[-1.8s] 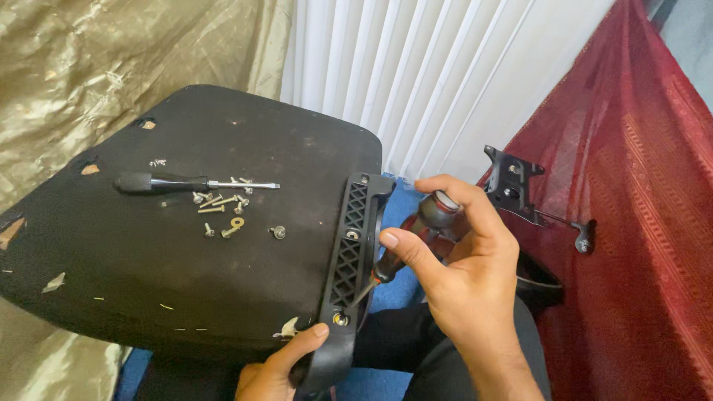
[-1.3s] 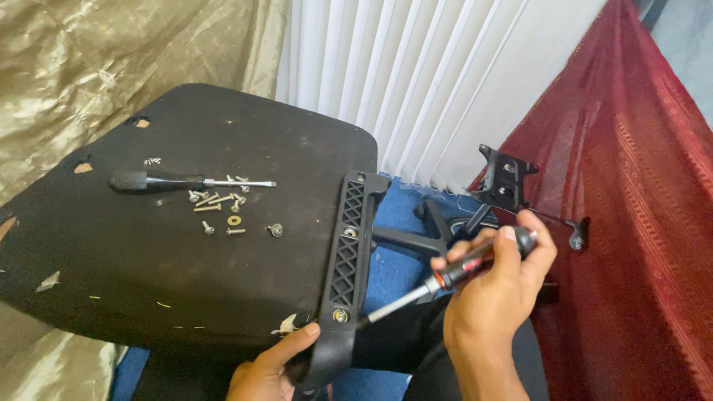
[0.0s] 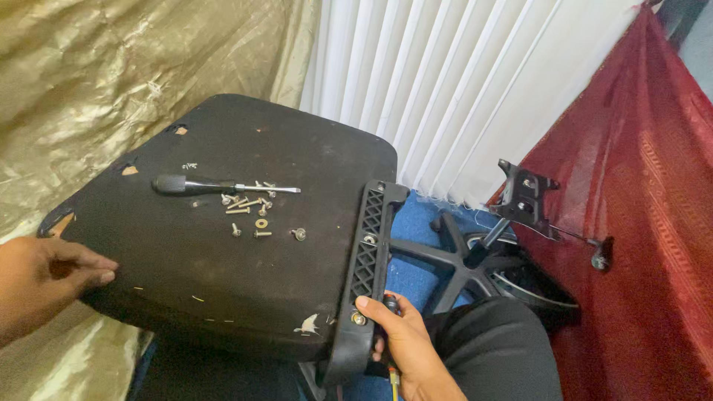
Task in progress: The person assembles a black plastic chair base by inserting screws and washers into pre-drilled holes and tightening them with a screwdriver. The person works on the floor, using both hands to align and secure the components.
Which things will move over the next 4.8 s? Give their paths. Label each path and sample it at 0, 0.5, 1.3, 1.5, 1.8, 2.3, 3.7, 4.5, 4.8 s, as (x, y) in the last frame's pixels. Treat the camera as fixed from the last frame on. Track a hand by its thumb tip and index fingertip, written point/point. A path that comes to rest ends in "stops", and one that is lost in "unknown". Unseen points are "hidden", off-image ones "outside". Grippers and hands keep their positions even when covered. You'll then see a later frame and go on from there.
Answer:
red and black screwdriver: (393, 348) (390, 346) (393, 355) (392, 357) (392, 358) (389, 358) (416, 341) (410, 283) (388, 295)
left hand: (113, 272)/(111, 268) (105, 277)/(107, 274) (310, 331)/(322, 314) (307, 327)/(306, 320) (310, 319)/(304, 317) (310, 326)/(294, 324) (304, 309)/(307, 300) (302, 323)/(300, 325) (293, 298)/(292, 305)
right hand: (362, 302)/(368, 302) (362, 301)/(365, 302) (362, 299)/(370, 298) (362, 299)/(371, 296) (362, 298)/(369, 297) (361, 296)/(364, 302) (410, 266)/(416, 287) (427, 206)/(433, 210) (399, 216)/(408, 214)

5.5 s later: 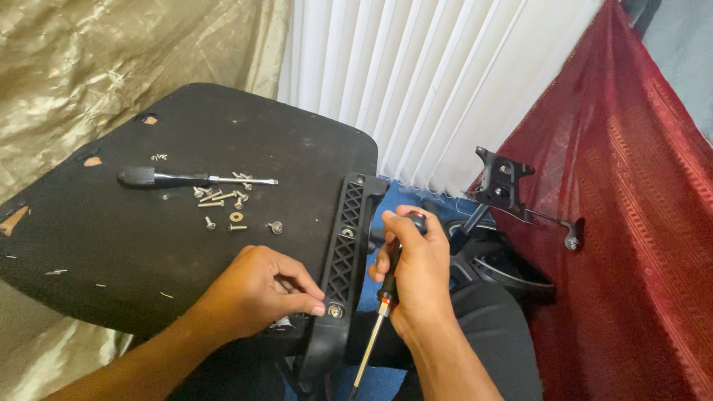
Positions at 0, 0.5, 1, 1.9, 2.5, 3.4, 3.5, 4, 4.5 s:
red and black screwdriver: (388, 292) (391, 292) (395, 262) (384, 244) (324, 226) (341, 227) (340, 224) (311, 246) (320, 251)
left hand: (321, 310)/(319, 300) (330, 312)/(338, 303) (329, 307)/(317, 286) (324, 309)/(323, 293) (322, 314)/(323, 311) (327, 358)/(326, 308) (327, 358)/(326, 309) (323, 373)/(336, 290) (326, 370)/(338, 283)
right hand: (389, 215)/(398, 211) (391, 219)/(398, 216) (417, 207)/(430, 191) (402, 206)/(424, 181) (298, 228)/(299, 162) (308, 234)/(327, 162) (318, 228)/(326, 159) (279, 273)/(286, 197) (288, 273)/(296, 204)

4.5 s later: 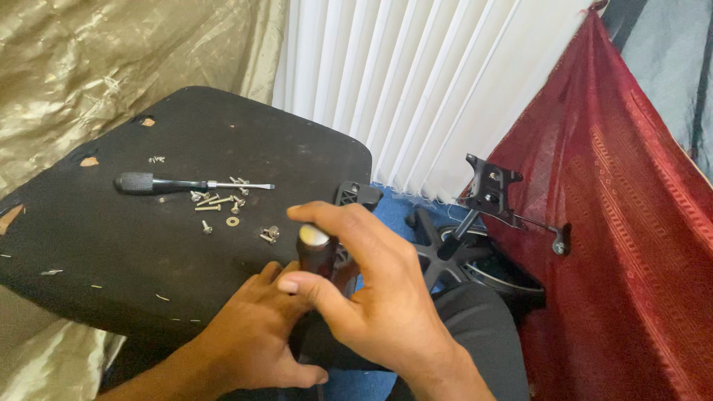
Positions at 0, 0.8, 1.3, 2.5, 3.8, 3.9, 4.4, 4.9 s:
red and black screwdriver: (317, 258) (373, 249) (365, 253) (312, 254) (362, 239) (350, 233) (322, 237) (389, 247)
left hand: (321, 377)/(333, 290) (314, 382)/(327, 308) (316, 381)/(326, 297) (313, 375)/(319, 309) (319, 376)/(326, 317) stops
right hand: (285, 280)/(294, 213) (360, 247)/(379, 193) (340, 264)/(363, 204) (309, 262)/(288, 207) (374, 225)/(374, 174) (358, 224)/(348, 171) (332, 220)/(309, 170) (416, 227)/(431, 181)

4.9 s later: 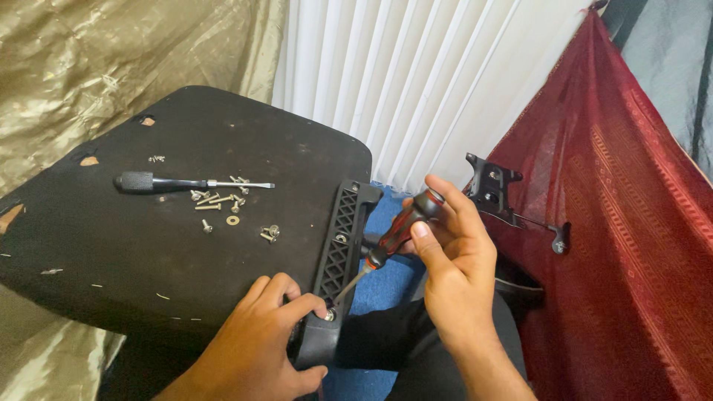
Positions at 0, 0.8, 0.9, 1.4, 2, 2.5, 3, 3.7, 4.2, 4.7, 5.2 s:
red and black screwdriver: (389, 245) (392, 249) (388, 247) (365, 238) (356, 235) (389, 247) (382, 248) (317, 261) (373, 252) (390, 257) (396, 262)
left hand: (316, 374)/(325, 316) (318, 373)/(326, 315) (317, 372)/(327, 315) (318, 374)/(322, 317) (315, 376)/(324, 319) (318, 377)/(323, 320) (314, 373)/(316, 317) (314, 375)/(321, 300) (311, 374)/(320, 315) (312, 373)/(325, 308) (314, 372)/(322, 309)
right hand: (416, 225)/(431, 179) (427, 226)/(437, 193) (421, 222)/(431, 191) (388, 212)/(393, 165) (358, 213)/(375, 161) (409, 220)/(432, 182) (398, 226)/(426, 185) (333, 271)/(301, 211) (390, 253)/(390, 191) (416, 255)/(432, 197) (429, 257)/(452, 210)

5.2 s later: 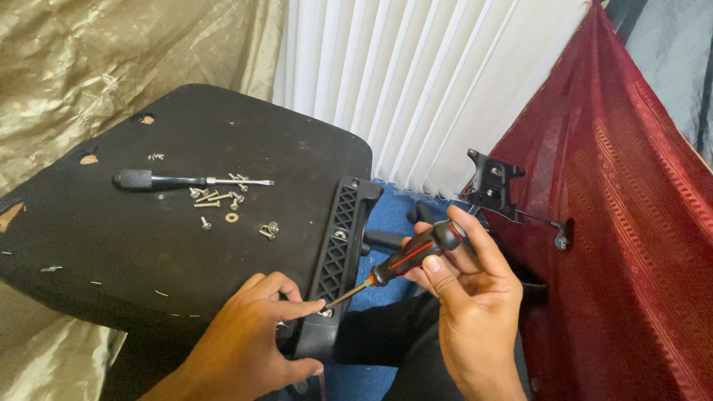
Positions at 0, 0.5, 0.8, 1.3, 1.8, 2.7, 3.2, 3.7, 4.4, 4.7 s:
red and black screwdriver: (396, 263) (352, 262) (297, 257) (360, 233) (376, 250) (281, 249) (278, 240) (275, 251) (286, 238) (271, 239)
left hand: (314, 374)/(323, 311) (308, 373)/(316, 313) (310, 375)/(312, 308) (302, 373)/(278, 375) (306, 331)/(301, 331) (313, 335)/(305, 342) stops
right hand: (429, 258)/(452, 211) (361, 271)/(364, 212) (311, 260)/(273, 214) (356, 228)/(369, 178) (386, 235)/(407, 191) (266, 250)/(238, 199) (257, 242)/(239, 179) (246, 266)/(224, 199) (252, 252)/(250, 183) (257, 242)/(230, 184)

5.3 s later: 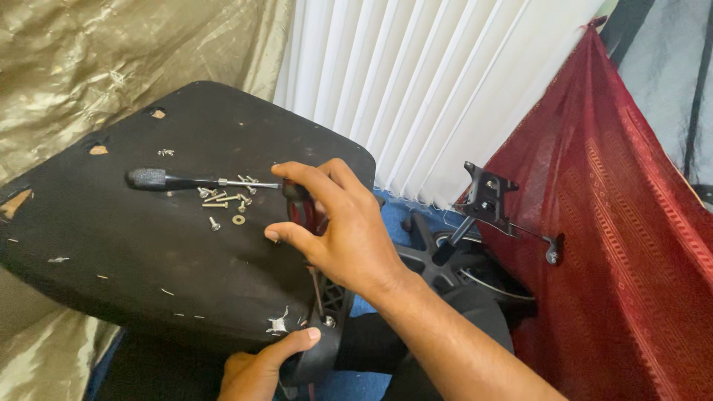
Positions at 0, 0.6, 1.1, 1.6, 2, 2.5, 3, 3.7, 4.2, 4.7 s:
red and black screwdriver: (303, 228) (360, 232) (374, 241) (355, 241) (302, 242) (283, 248) (298, 238) (355, 251) (370, 259) (388, 256)
left hand: (311, 335)/(296, 344) (311, 336)/(297, 343) (309, 336)/(297, 341) (310, 334)/(298, 342) (310, 332)/(300, 339) (311, 339)/(304, 345) (312, 342)/(302, 344) (311, 339)/(303, 347) (306, 334)/(300, 344) (303, 340)/(296, 360)
right hand: (270, 234)/(279, 167) (335, 211)/(365, 155) (354, 224)/(393, 175) (329, 232)/(359, 176) (280, 256)/(268, 187) (260, 254)/(240, 187) (271, 234)/(265, 178) (349, 215)/(365, 193) (371, 221)/(384, 202) (401, 223)/(412, 192)

